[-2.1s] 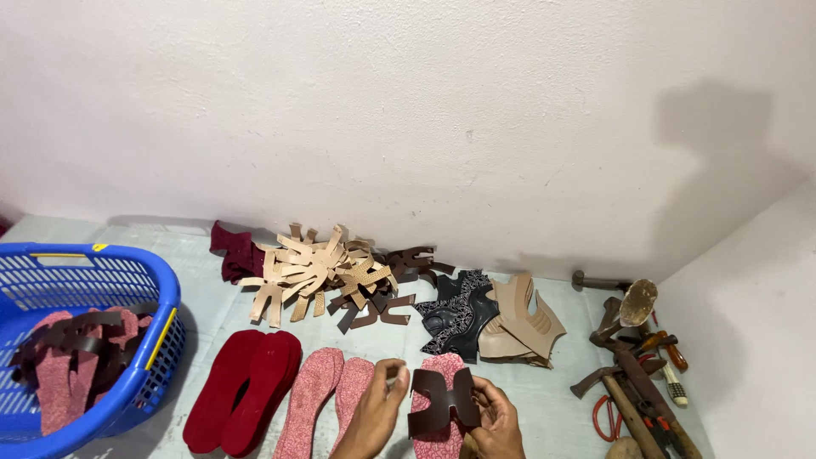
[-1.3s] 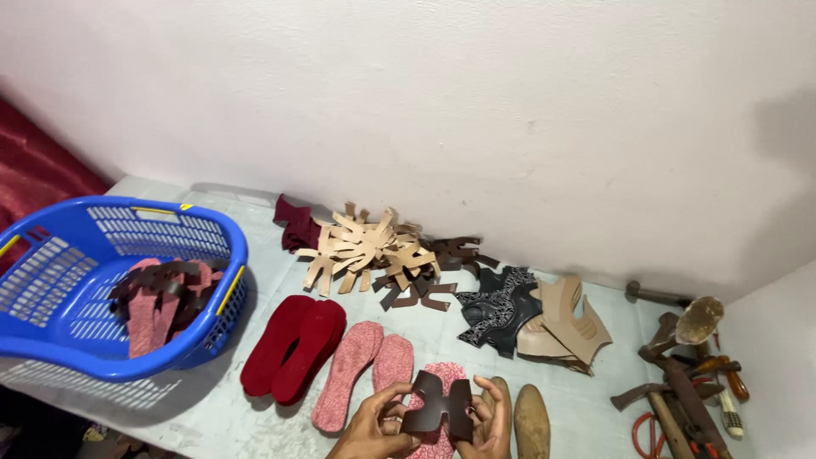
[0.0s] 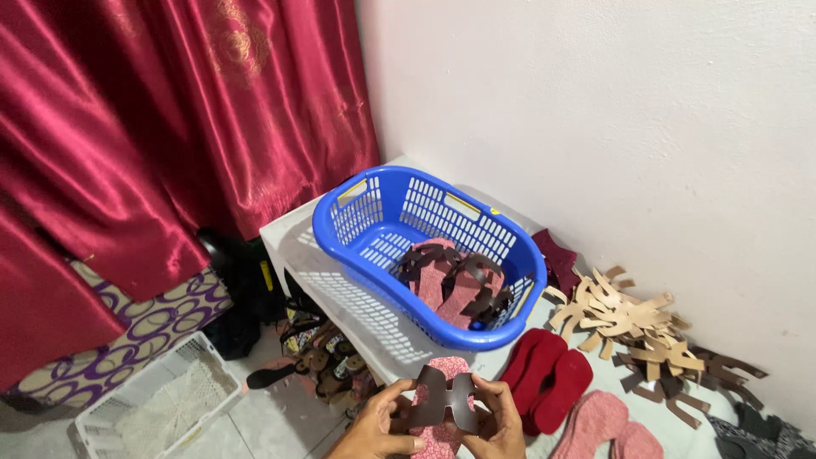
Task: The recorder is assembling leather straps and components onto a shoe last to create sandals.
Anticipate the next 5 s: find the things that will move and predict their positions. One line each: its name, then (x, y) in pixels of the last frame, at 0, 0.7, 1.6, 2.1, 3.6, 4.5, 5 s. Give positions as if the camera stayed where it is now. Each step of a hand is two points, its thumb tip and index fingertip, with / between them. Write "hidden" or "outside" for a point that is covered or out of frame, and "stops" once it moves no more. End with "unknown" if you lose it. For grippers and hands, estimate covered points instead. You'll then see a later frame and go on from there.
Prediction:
pink sandal with brown strap: (442, 405) (451, 267) (438, 253) (433, 272) (442, 272) stops
left hand: (421, 444)/(420, 385) (437, 273)/(431, 242) (429, 239)/(435, 216) (426, 256)/(428, 239) (435, 358)/(450, 353) outside outside
right hand: (449, 425)/(472, 382) (461, 261)/(481, 230) (449, 215)/(462, 209) (444, 235)/(456, 232) (488, 362)/(519, 363) outside outside

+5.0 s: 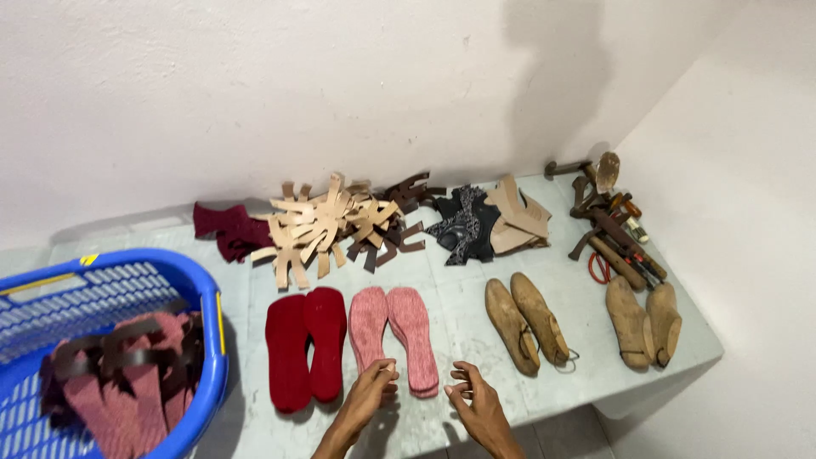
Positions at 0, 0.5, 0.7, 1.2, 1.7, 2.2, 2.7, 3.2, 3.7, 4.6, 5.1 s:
pink patterned insole: (413, 338) (413, 338) (410, 332) (412, 329) (442, 333) (441, 328) (463, 328) (502, 326) (473, 319) hidden hidden
wooden shoe last with black cord: (539, 317) (539, 317) (539, 317) (539, 317) (539, 317) (539, 317) (537, 304) (522, 314) (519, 303) (412, 308) (398, 291)
left hand: (388, 366)/(394, 365) (404, 331)/(401, 333) (407, 335)/(403, 335) (414, 335)/(407, 329) (432, 353)/(419, 326) (431, 351)/(425, 323) (469, 342)/(444, 319) (510, 337)/(500, 321) (483, 326)/(450, 311) (421, 319)/(383, 297) (423, 310)/(377, 259)
right hand: (447, 385)/(456, 364) (431, 333)/(437, 319) (422, 335)/(429, 323) (422, 341)/(427, 316) (439, 349)/(434, 341) (506, 346)/(504, 335) (554, 324)/(558, 305) (533, 331)/(553, 303) (542, 326)/(542, 302) (438, 338)/(438, 314) (417, 326)/(427, 290)

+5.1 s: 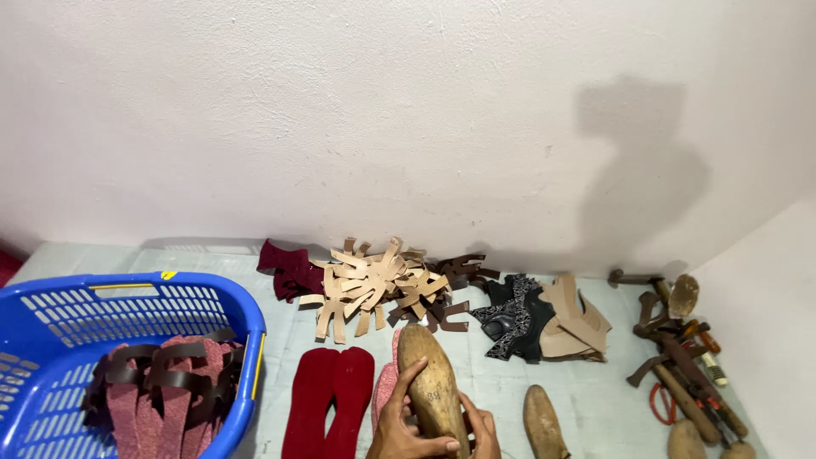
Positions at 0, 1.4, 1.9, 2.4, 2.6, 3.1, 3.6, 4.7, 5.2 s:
wooden shoe last with black cord: (432, 389) (381, 362) (368, 351) (372, 354) (376, 355) (396, 397) (383, 396) hidden (398, 400)
left hand: (454, 438)/(419, 359) (411, 382)/(351, 326) (399, 375)/(332, 325) (375, 363)/(324, 330) (363, 356)/(327, 334) (388, 407)/(367, 346) (387, 418)/(360, 351) unknown
right hand: (444, 435)/(463, 394) (444, 421)/(462, 380) (442, 442)/(470, 408) (502, 427)/(489, 438) (488, 421)/(482, 434) (459, 410)/(452, 415) (440, 427)/(436, 430) (449, 320)/(449, 304) (454, 332)/(455, 329)

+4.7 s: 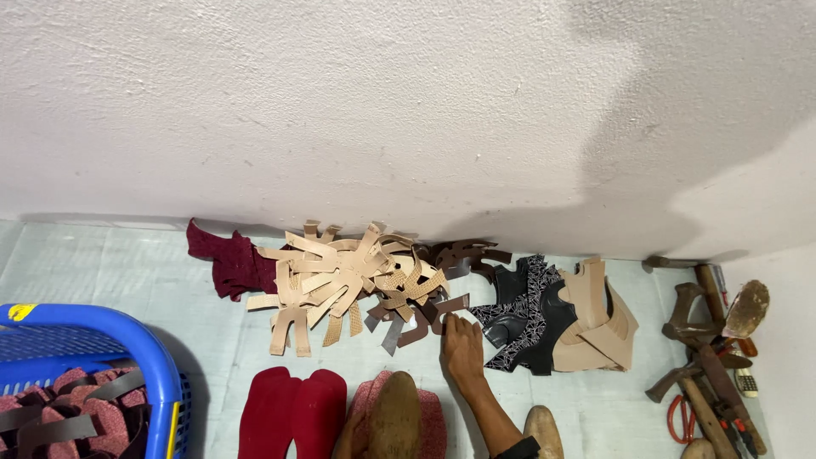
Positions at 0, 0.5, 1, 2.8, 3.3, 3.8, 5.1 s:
wooden shoe last with black cord: hidden (384, 428) (375, 458) outside outside outside outside
dark brown H-shaped leather strap: (432, 319) (446, 353) (491, 448) outside outside outside outside
right hand: (450, 336)/(451, 316) (456, 355)/(457, 349) (497, 430)/(503, 408) outside outside outside outside

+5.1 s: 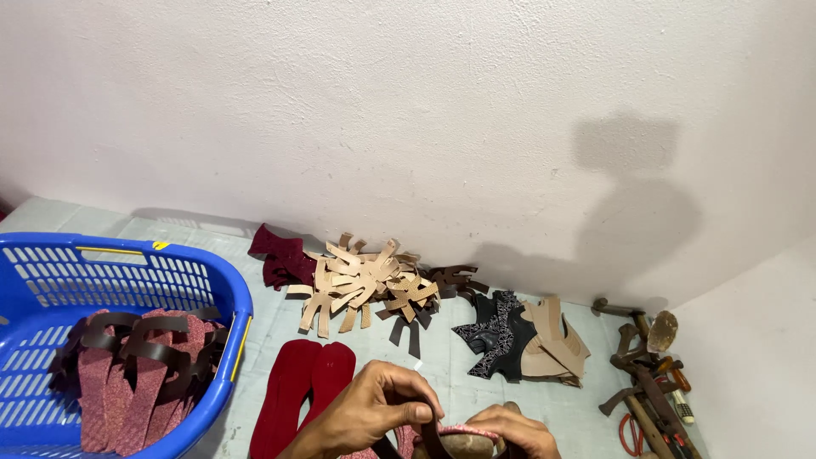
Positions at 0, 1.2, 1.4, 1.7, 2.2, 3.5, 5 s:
pink patterned insole: (467, 431) (463, 417) (458, 413) (453, 407) (442, 447) (434, 379) hidden
wooden shoe last with black cord: (462, 448) (460, 434) (455, 430) (451, 423) (436, 457) (436, 426) (398, 429)
dark brown H-shaped leather strap: (433, 440) (485, 450) (477, 449) (476, 438) (481, 447) (433, 423) (389, 422)
left hand: (429, 411)/(435, 415) (454, 450)/(447, 415) (455, 449)/(450, 397) (446, 439)/(443, 406) (417, 443)/(430, 428) (426, 403)/(422, 383) (390, 393)/(390, 398)
right hand: (486, 444)/(470, 428) (458, 457)/(460, 415) (457, 455)/(461, 413) (453, 450)/(472, 390) (489, 434)/(484, 433) (461, 417)/(451, 394) (446, 421)/(441, 418)

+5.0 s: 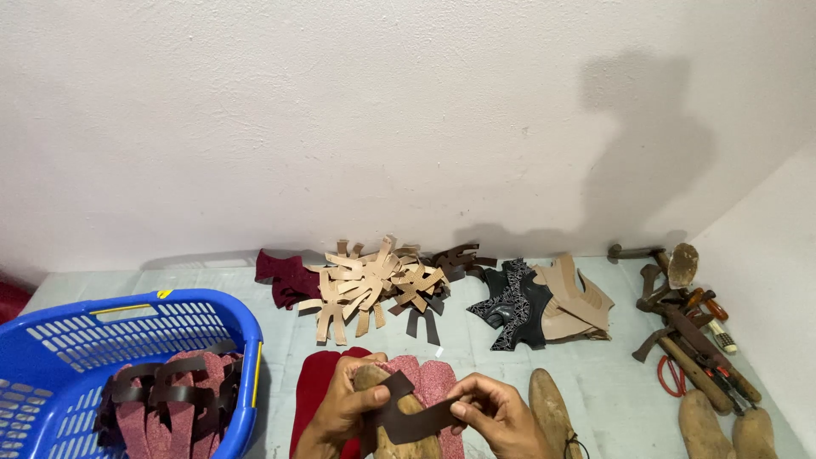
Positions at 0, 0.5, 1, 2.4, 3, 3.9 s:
wooden shoe last with black cord: (402, 421) (409, 425) (409, 426) (422, 336) (430, 340) (445, 344)
dark brown H-shaped leather strap: (395, 416) (401, 418) (401, 415) (379, 361) (375, 361) (392, 365)
left hand: (385, 389)/(391, 393) (403, 393)/(402, 401) (407, 389)/(415, 389) (342, 340)/(354, 341) (350, 340)/(379, 332) (364, 346)/(383, 344)
right hand: (454, 403)/(450, 400) (435, 420)/(433, 417) (445, 404)/(429, 391) (431, 418)/(441, 398) (418, 384)/(414, 376) (426, 375)/(441, 356)

